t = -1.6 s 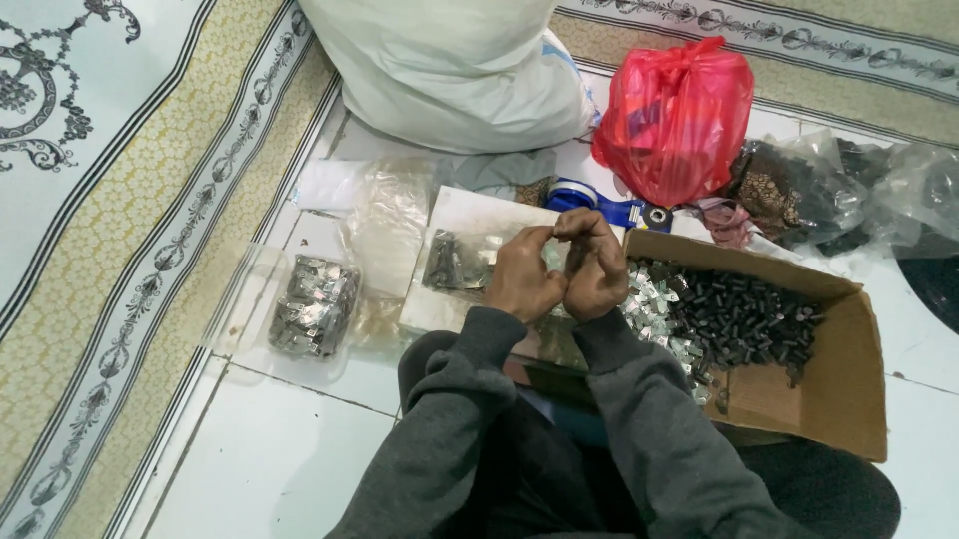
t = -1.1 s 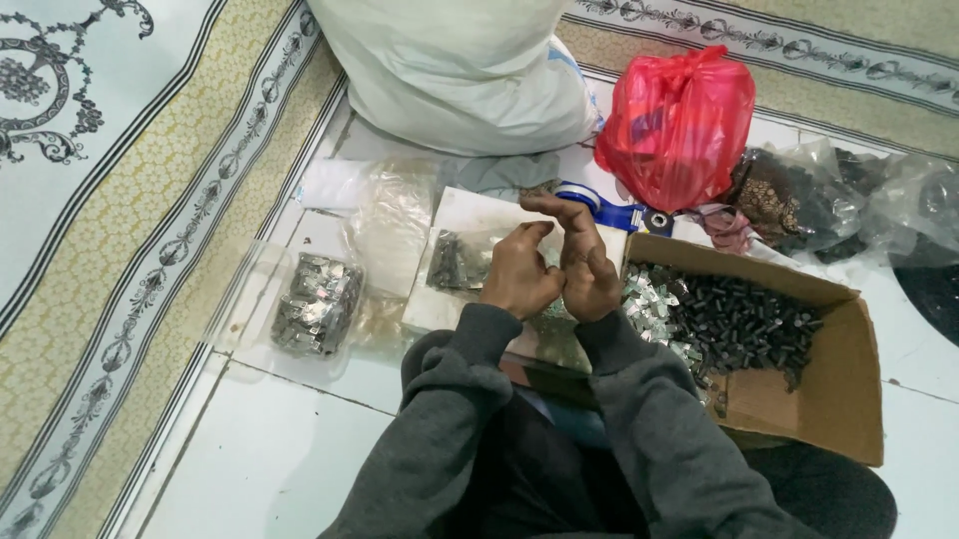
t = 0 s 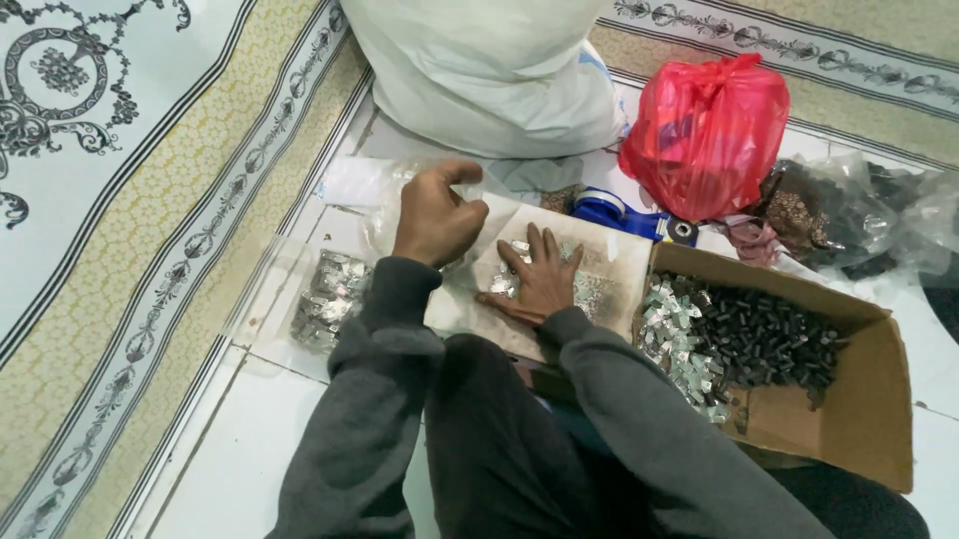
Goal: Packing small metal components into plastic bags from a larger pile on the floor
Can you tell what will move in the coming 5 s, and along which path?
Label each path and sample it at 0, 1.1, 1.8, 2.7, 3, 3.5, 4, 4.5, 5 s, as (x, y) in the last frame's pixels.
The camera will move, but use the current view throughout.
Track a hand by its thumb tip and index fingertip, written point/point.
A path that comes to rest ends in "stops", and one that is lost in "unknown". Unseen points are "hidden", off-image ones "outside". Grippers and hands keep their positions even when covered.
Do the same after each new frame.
small clear plastic bag of metal pieces: (468, 240) (482, 258) (477, 261) (478, 261) (476, 263) (477, 264) (477, 243) (478, 235) (487, 248)
bunch of small silver metal pieces: (524, 273) (595, 257) (599, 256) (586, 255) (581, 260) (574, 263) (544, 288) (536, 283) (554, 288)
left hand: (471, 209)/(474, 173) (564, 264)/(565, 224) (564, 274)/(565, 234) (569, 278)/(567, 234) (567, 278)/(565, 234) (565, 278)/(568, 232) (466, 218)/(470, 179) (466, 215)/(475, 179) (505, 240)/(512, 204)
right hand: (481, 297)/(499, 244) (613, 219)/(595, 233) (635, 198)/(624, 216) (597, 237)/(592, 233) (590, 244)/(583, 241) (612, 258)/(585, 215) (580, 254)/(608, 211) (490, 295)/(527, 249) (541, 271)/(545, 270)

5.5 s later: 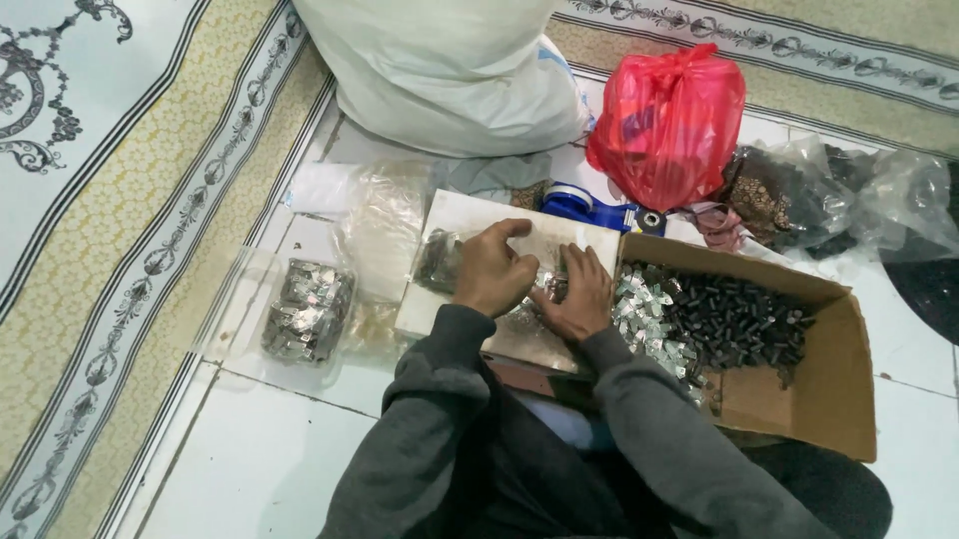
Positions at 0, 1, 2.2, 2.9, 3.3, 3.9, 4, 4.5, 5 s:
small clear plastic bag of metal pieces: (448, 260) (463, 260) (460, 265) (462, 264) (461, 265) (462, 263) (461, 262) (438, 219) (465, 233)
bunch of small silver metal pieces: (556, 283) (575, 263) (572, 248) (568, 247) (551, 257) (554, 297) (554, 297) (535, 274) (538, 269)
left hand: (521, 259)/(524, 226) (544, 267)/(544, 233) (551, 277)/(550, 231) (549, 275)/(548, 230) (549, 276)/(544, 233) (546, 276)/(544, 231) (542, 274)/(538, 228) (419, 191)/(422, 153) (464, 210)/(464, 170)
right hand: (530, 291)/(561, 250) (602, 212)/(585, 241) (602, 197)/(590, 231) (595, 206)/(587, 223) (604, 221)/(590, 237) (593, 242)/(554, 204) (607, 238)/(564, 185) (521, 303)/(561, 248) (508, 269)/(522, 253)

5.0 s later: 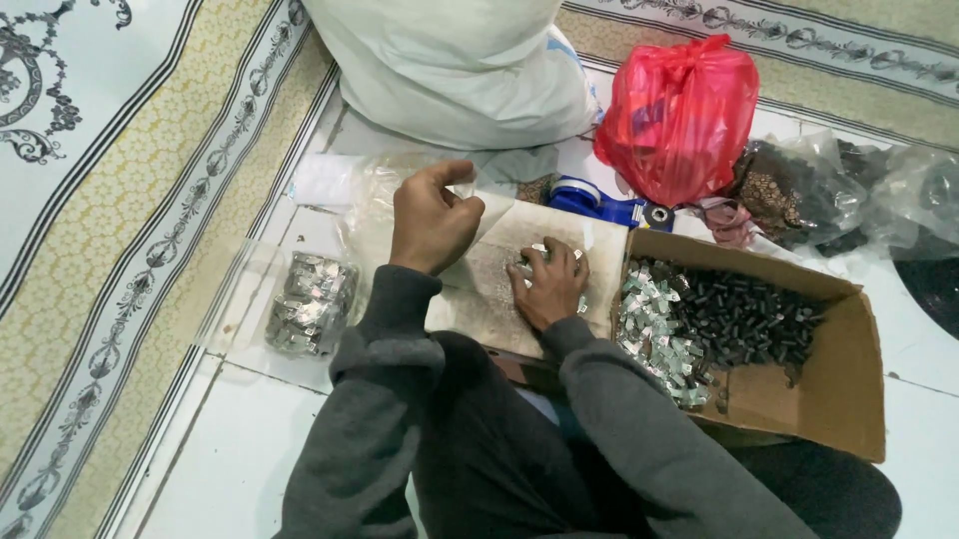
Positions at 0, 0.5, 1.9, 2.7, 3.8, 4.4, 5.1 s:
small clear plastic bag of metal pieces: (468, 232) (455, 255) (458, 256) (458, 260) (451, 232) (476, 234) (461, 263)
bunch of small silver metal pieces: (539, 269) (550, 287) (586, 260) (569, 247) (545, 278) (549, 279) (559, 283)
left hand: (467, 208)/(467, 168) (528, 249)/(532, 212) (541, 268)/(543, 225) (551, 271)/(545, 219) (441, 202)/(446, 166) (470, 226)/(474, 184) (545, 261)/(541, 224)
right hand: (509, 269)/(523, 252) (525, 315)/(563, 254) (609, 223)/(600, 238) (586, 218)/(585, 229) (537, 303)/(559, 255) (533, 287)/(546, 271) (539, 267)/(550, 273)

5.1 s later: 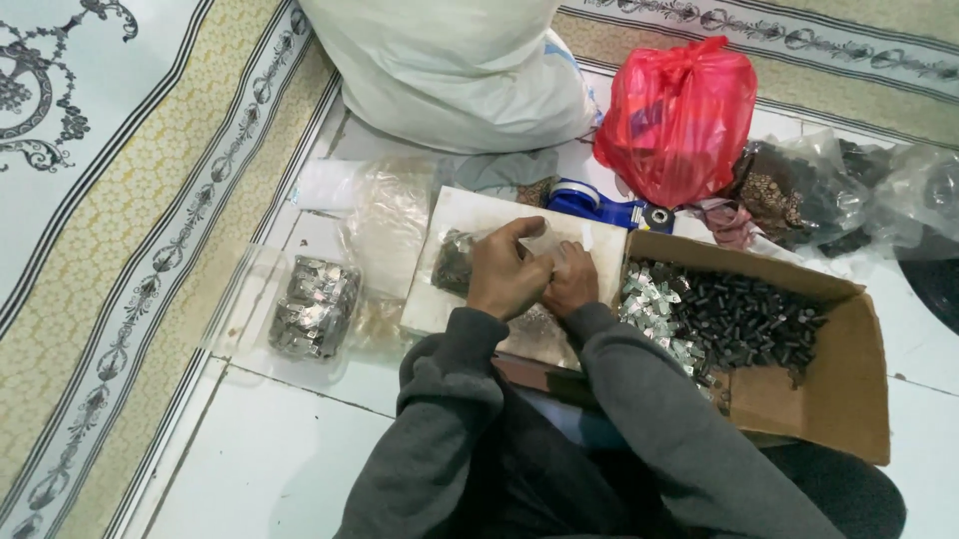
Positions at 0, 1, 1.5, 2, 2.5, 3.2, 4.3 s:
bunch of small silver metal pieces: (557, 281) (584, 263) (592, 235) (576, 245) (548, 255) (550, 287) (542, 289)
left hand: (542, 259)/(538, 222) (542, 277)/(544, 233) (546, 275)/(543, 226) (557, 271)/(544, 224) (549, 273)/(544, 226) (451, 218)/(456, 182) (517, 254)/(523, 216)
right hand: (538, 266)/(549, 272) (601, 212)/(599, 239) (611, 181)/(601, 215) (611, 228)/(585, 225) (595, 254)/(568, 242) (535, 318)/(575, 270) (521, 273)/(539, 285)

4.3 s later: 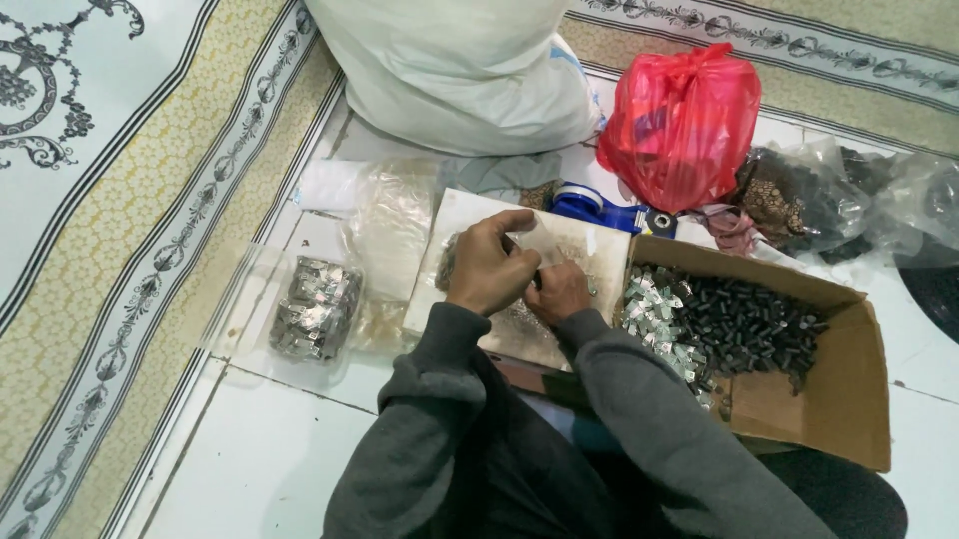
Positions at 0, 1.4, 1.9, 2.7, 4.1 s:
small clear plastic bag of metal pieces: (454, 262) (463, 268) (466, 267) (481, 242) (468, 265)
bunch of small silver metal pieces: (545, 290) (572, 252) (560, 301) (550, 279) (611, 252)
left hand: (524, 255)/(530, 217) (555, 270)/(546, 229) (546, 275)/(545, 228) (508, 240)/(512, 199) (554, 279)/(556, 236)
right hand: (525, 274)/(544, 287) (598, 228)/(590, 242) (655, 221)/(585, 170) (522, 284)/(550, 270) (644, 192)/(637, 233)

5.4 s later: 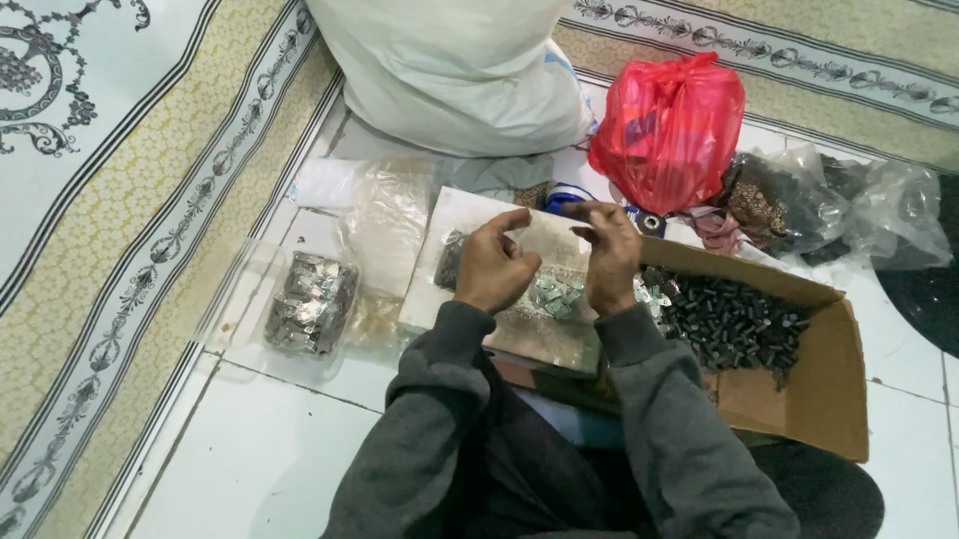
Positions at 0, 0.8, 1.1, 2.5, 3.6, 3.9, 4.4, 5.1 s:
bunch of small silver metal pieces: (556, 293) (555, 285) (554, 293) (605, 234) (532, 299) (543, 298) (556, 294) (572, 266)
left hand: (525, 260)/(524, 217) (520, 262)/(522, 219) (527, 268)/(528, 227) (540, 276)/(540, 228) (514, 266)/(515, 222) (514, 272)/(518, 225) (521, 277)/(523, 233) (524, 283)/(526, 236)
right hand: (597, 214)/(581, 207) (528, 291)/(570, 259) (533, 283)/(551, 284) (627, 185)/(607, 215) (517, 300)/(520, 283) (556, 291)/(551, 286) (553, 309)/(556, 290) (573, 267)/(580, 257)

